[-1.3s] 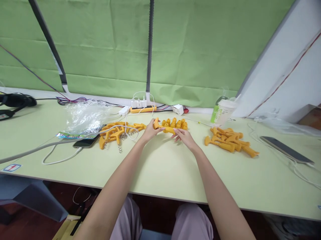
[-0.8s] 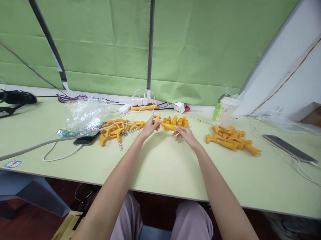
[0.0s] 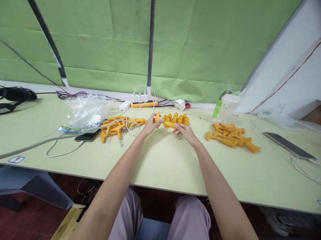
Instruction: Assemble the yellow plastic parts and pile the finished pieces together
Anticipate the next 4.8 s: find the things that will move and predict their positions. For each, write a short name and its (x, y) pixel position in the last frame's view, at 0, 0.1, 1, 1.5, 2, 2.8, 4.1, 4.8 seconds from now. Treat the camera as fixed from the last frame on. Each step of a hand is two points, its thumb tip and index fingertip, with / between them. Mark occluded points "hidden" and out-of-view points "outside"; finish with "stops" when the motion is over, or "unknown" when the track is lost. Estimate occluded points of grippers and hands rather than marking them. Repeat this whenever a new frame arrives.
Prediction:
yellow T-handle corkscrew: (158, 119) (158, 118) (168, 128) (211, 143) (217, 139) hidden hidden hidden
yellow plastic corkscrew sleeve: (171, 125) (170, 125) (183, 133) (229, 146) (231, 144) hidden hidden hidden
yellow T-handle corkscrew: hidden hidden (143, 122) (143, 122) (143, 122) (150, 119) (158, 118) (158, 118)
left hand: (164, 120)/(161, 117) (164, 120)/(161, 117) (165, 120)/(163, 119) (138, 125)/(139, 122) (139, 126)/(139, 122) (148, 120)/(147, 119) (160, 117)/(158, 121) (159, 117)/(160, 118)
right hand: (174, 122)/(171, 126) (174, 122)/(171, 127) (182, 135)/(181, 131) (222, 145)/(225, 144) (195, 131)/(193, 126) (227, 137)/(220, 137) (179, 124)/(185, 114) (174, 125)/(177, 117)

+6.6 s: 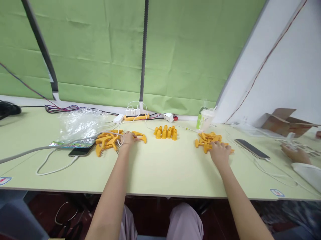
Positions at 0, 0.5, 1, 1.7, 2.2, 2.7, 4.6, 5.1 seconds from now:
yellow plastic corkscrew sleeve: (202, 147) (222, 153) stops
yellow T-handle corkscrew: (135, 135) (138, 126) (142, 128) (150, 130) (147, 131) (146, 129) (148, 129) (148, 129)
yellow plastic corkscrew sleeve: hidden (169, 133) (168, 133) (164, 136) (166, 134) (167, 134) (161, 133) (162, 134)
left hand: (138, 138)/(137, 138) (140, 122)/(142, 126) (151, 129)/(152, 129) (148, 131)/(151, 129) (149, 130)/(147, 130) (148, 129)/(146, 129) (150, 128)/(148, 128) (151, 128)/(149, 128)
right hand: (213, 148)/(211, 146) (167, 135)/(169, 129) (165, 132)/(165, 128) (162, 133)/(160, 139) (167, 141)/(163, 130) (166, 136)/(165, 132) (164, 136)/(165, 128) (167, 131)/(165, 129)

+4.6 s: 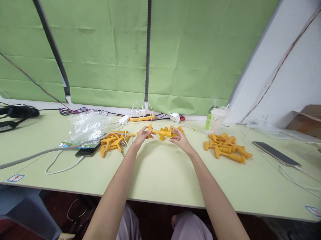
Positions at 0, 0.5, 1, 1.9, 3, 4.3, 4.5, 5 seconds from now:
yellow T-handle corkscrew: (151, 130) (152, 131) (152, 132) (152, 132) (151, 133) (153, 131) (154, 133) (169, 139)
yellow plastic corkscrew sleeve: (166, 134) (167, 135) (166, 135) (165, 136) (164, 137) (166, 136) (166, 138) (181, 144)
left hand: (154, 129)/(152, 130) (154, 129)/(153, 129) (154, 130)/(154, 130) (155, 132)/(154, 131) (158, 134)/(153, 131) (156, 128)/(155, 130) (158, 130)/(157, 131) (139, 136)/(138, 133)
right hand: (169, 138)/(170, 129) (172, 132)/(170, 130) (176, 130)/(170, 132) (166, 140)/(167, 134) (165, 142)/(165, 136) (166, 136)/(167, 129) (164, 140)/(163, 134) (179, 144)/(177, 141)

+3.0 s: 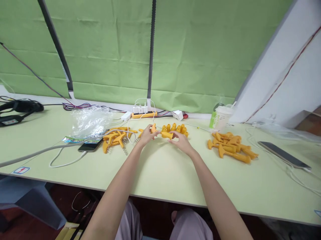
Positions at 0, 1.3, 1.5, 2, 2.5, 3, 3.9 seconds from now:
yellow T-handle corkscrew: (154, 130) (155, 128) (157, 130) (172, 137) (227, 158) stops
yellow plastic corkscrew sleeve: (167, 135) (169, 133) (169, 135) (185, 142) (245, 163) (249, 165) (249, 165)
yellow T-handle corkscrew: hidden hidden (142, 132) (142, 132) (143, 129) (144, 123) (144, 125)
left hand: (161, 131)/(156, 128) (159, 125)/(157, 127) (161, 127)/(160, 128) (141, 133)/(141, 130) (140, 133)/(141, 131) (149, 125)/(145, 118) (146, 121)/(142, 128)
right hand: (168, 140)/(168, 133) (169, 133)/(170, 126) (167, 137)/(166, 132) (182, 142)/(180, 139) (236, 160)/(240, 160) (184, 136)/(185, 129) (173, 135)/(174, 132)

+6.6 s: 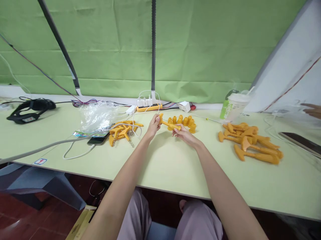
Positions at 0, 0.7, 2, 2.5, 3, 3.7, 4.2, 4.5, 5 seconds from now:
yellow T-handle corkscrew: (161, 120) (160, 119) (161, 119) (160, 119) (159, 119) (160, 119) (168, 123) (242, 152) (256, 162)
yellow plastic corkscrew sleeve: (175, 127) (176, 124) (177, 123) (175, 123) (174, 123) (175, 123) (181, 127) (201, 134) (239, 148)
left hand: (162, 114)/(161, 120) (160, 113)/(161, 118) (160, 113)/(162, 118) (160, 113)/(161, 118) (158, 112)/(156, 120) (159, 113)/(157, 120) (162, 117)/(163, 120) (140, 128)/(141, 126) (137, 127)/(139, 127)
right hand: (174, 129)/(175, 127) (177, 125)/(177, 121) (181, 117)/(178, 127) (179, 119)/(177, 127) (175, 125)/(176, 122) (175, 126)/(177, 124) (178, 127)/(175, 125) (237, 142)/(235, 142) (255, 154)/(254, 149)

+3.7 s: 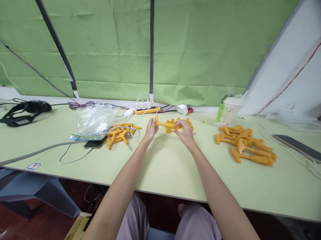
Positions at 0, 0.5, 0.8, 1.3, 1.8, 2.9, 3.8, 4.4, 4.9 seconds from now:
yellow T-handle corkscrew: (157, 122) (166, 126) (238, 155) (251, 164) stops
yellow plastic corkscrew sleeve: (173, 126) (179, 130) (200, 138) (237, 152) (276, 166) stops
yellow T-handle corkscrew: hidden hidden hidden (138, 128) (142, 119) (155, 123) (157, 127) (159, 129) (161, 128)
yellow plastic corkscrew sleeve: hidden hidden hidden hidden (190, 131) (179, 128) (181, 127) (175, 131) (176, 131)
left hand: (157, 116)/(155, 122) (160, 119)/(161, 123) (138, 130)/(139, 129) (135, 130)/(137, 130) (139, 127)/(144, 117) (156, 121)/(155, 125) (159, 125)/(158, 128) (160, 125)/(159, 127) (161, 125)/(161, 127)
right hand: (173, 129)/(175, 126) (175, 130)/(173, 128) (232, 144)/(231, 144) (250, 156)/(249, 152) (204, 137)/(204, 130) (179, 129)/(180, 124) (181, 129)/(181, 124) (176, 131)/(176, 126) (180, 129)/(179, 133)

